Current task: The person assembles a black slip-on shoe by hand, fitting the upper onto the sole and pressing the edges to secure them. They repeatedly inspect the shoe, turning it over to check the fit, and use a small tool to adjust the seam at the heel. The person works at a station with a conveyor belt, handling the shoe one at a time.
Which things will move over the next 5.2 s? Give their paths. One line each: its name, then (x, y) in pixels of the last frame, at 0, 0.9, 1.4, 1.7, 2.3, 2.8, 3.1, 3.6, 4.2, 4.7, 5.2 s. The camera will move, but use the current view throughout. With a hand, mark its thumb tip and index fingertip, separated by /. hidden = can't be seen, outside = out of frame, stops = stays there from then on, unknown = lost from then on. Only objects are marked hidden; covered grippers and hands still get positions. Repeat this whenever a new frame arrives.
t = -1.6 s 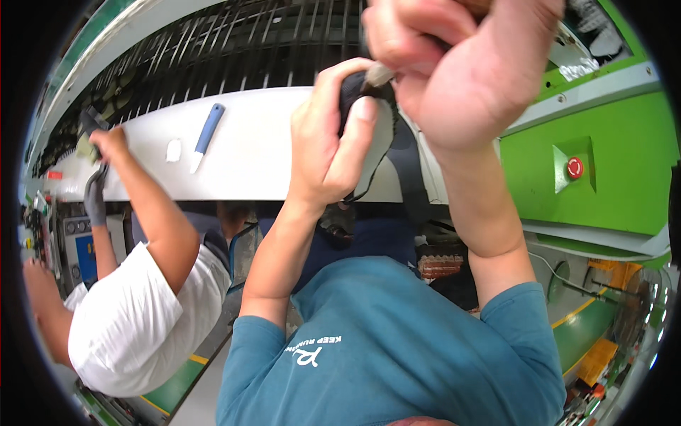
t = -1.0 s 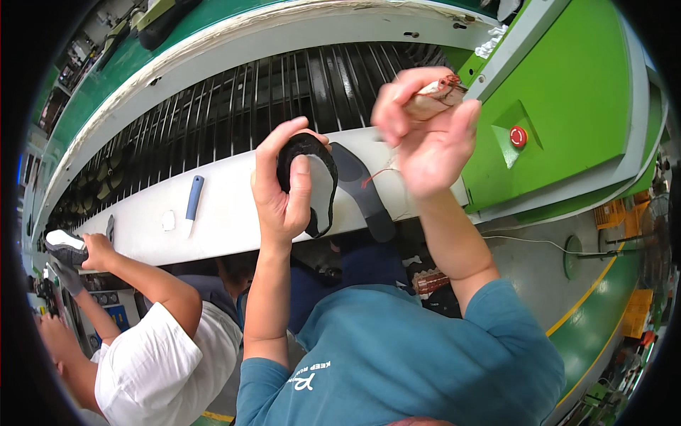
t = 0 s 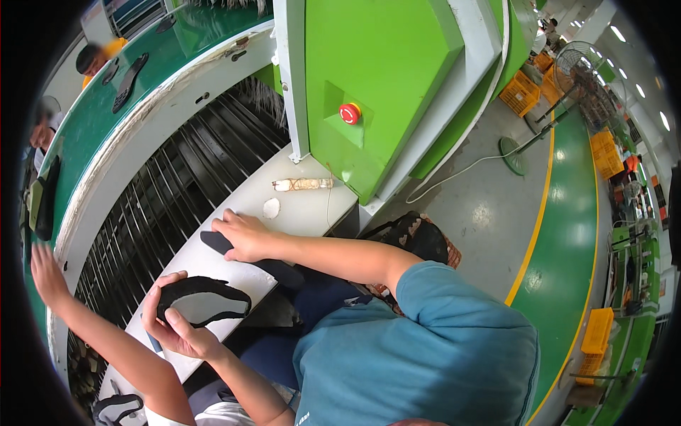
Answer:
black and olive slip-on shoe: (204, 302) (195, 327) (179, 325) (181, 326) (173, 320) (174, 319) (174, 322) (174, 322) (181, 325) stops
black rubber sole: (255, 259) (214, 332) (203, 351) (193, 359) (181, 348) (177, 351) (178, 352) (179, 354) (177, 360) (181, 372) (169, 373)
left hand: (167, 309)/(154, 286) (216, 319)/(194, 292) (189, 332)/(174, 283) (192, 320)/(174, 281) (131, 357)/(163, 271) (129, 347)/(160, 270) (129, 348)/(161, 271) (134, 335)/(159, 272) (162, 317)/(160, 270) (182, 313)/(176, 281) (143, 316)/(152, 276)
right hand: (223, 260)/(219, 233) (224, 301)/(223, 297) (207, 313)/(213, 309) (201, 316)/(210, 312) (181, 308)/(189, 302) (177, 309)/(182, 304) (177, 310)/(182, 305) (178, 310)/(184, 306) (181, 308)/(190, 303) (194, 310)/(209, 306) (170, 301)/(185, 297)

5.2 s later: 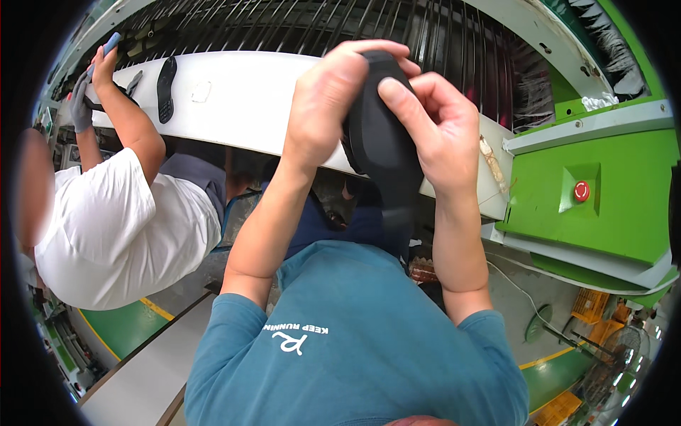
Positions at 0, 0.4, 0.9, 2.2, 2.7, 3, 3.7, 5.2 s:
black and olive slip-on shoe: (356, 117) (353, 112) (370, 104) (364, 119) (322, 159) (315, 161) (380, 160) (348, 114)
black rubber sole: (387, 138) (380, 117) (397, 100) (381, 134) (333, 181) (331, 183) (387, 184) (383, 144)
left hand: (350, 52)/(397, 52) (314, 35)/(376, 43) (349, 31)/(384, 39) (353, 107)/(368, 75) (305, 175)/(311, 129) (308, 172)/(312, 136) (400, 199)/(388, 136) (325, 96)/(296, 81)
right hand: (386, 87)/(392, 104) (363, 61)/(378, 72) (382, 44)/(394, 56) (391, 119)/(401, 116) (332, 166)/(350, 154) (330, 172)/(352, 163) (388, 205)/(357, 119) (388, 96)/(408, 84)

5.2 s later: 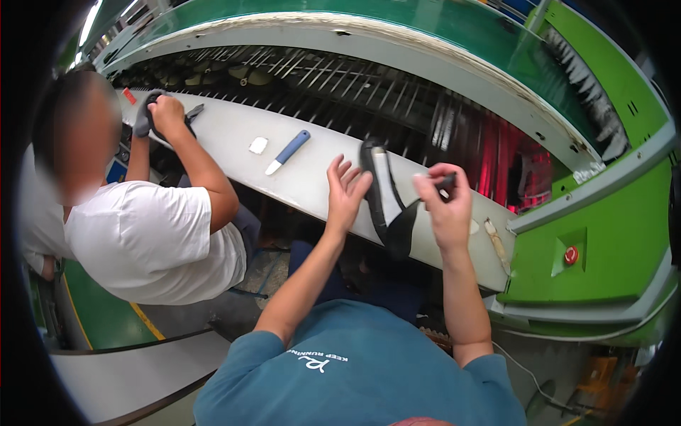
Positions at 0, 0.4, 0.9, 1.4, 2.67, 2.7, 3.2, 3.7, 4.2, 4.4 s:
black and olive slip-on shoe: (383, 192) (392, 185) (388, 174) (375, 178) (376, 184) (375, 184) (381, 181) (373, 181) (353, 182) (350, 181)
black rubber sole: (406, 218) (413, 224) (412, 197) (386, 184) (385, 189) (385, 189) (388, 190) (384, 195) (365, 197) (364, 195)
left hand: (364, 174)/(342, 157) (414, 178)/(388, 126) (410, 170)/(387, 120) (333, 125)/(371, 117) (335, 126)/(373, 118) (335, 126)/(373, 118) (390, 149)/(374, 121) (389, 170)/(364, 138) (366, 181)/(345, 150) (366, 180)/(341, 150)
right hand: (415, 180)/(431, 172) (414, 218)/(434, 206) (386, 208)/(425, 176) (365, 175)/(401, 148) (364, 174)/(396, 148) (364, 174)/(396, 148) (374, 181)/(400, 153) (366, 198)/(391, 164) (352, 207)/(371, 169) (350, 207)/(367, 167)

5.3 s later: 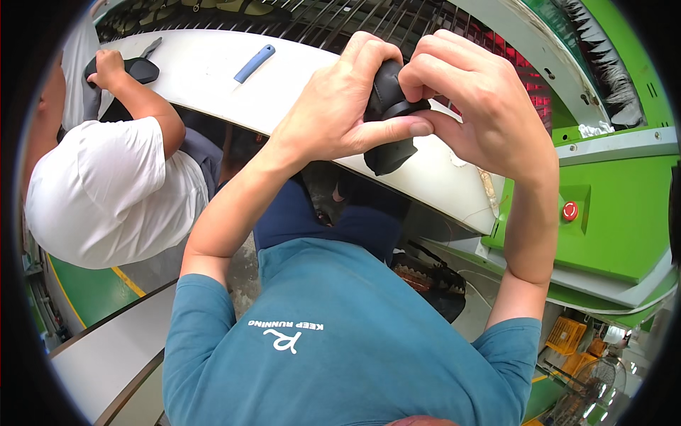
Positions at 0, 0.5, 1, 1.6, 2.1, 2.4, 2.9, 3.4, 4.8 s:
black and olive slip-on shoe: (389, 110) (380, 110) (335, 120) (327, 131) (327, 147) (328, 150) (339, 146) (346, 141) (376, 127)
black rubber sole: (396, 133) (384, 136) (340, 127) (329, 139) (329, 166) (330, 168) (339, 163) (345, 159) (377, 135)
left hand: (424, 133)/(397, 60) (407, 111)/(392, 60) (324, 87)/(301, 70) (298, 113)/(285, 98) (290, 175)/(278, 136) (291, 174)/(282, 140) (304, 159)/(292, 132) (320, 147)/(321, 140) (352, 122)/(344, 113)
right hand: (422, 116)/(425, 92) (401, 106)/(429, 73) (374, 130)/(395, 106) (358, 135)/(372, 115) (308, 170)/(315, 155) (306, 171)/(315, 160) (320, 165)/(330, 149) (364, 161)/(373, 148) (388, 118)/(395, 109)

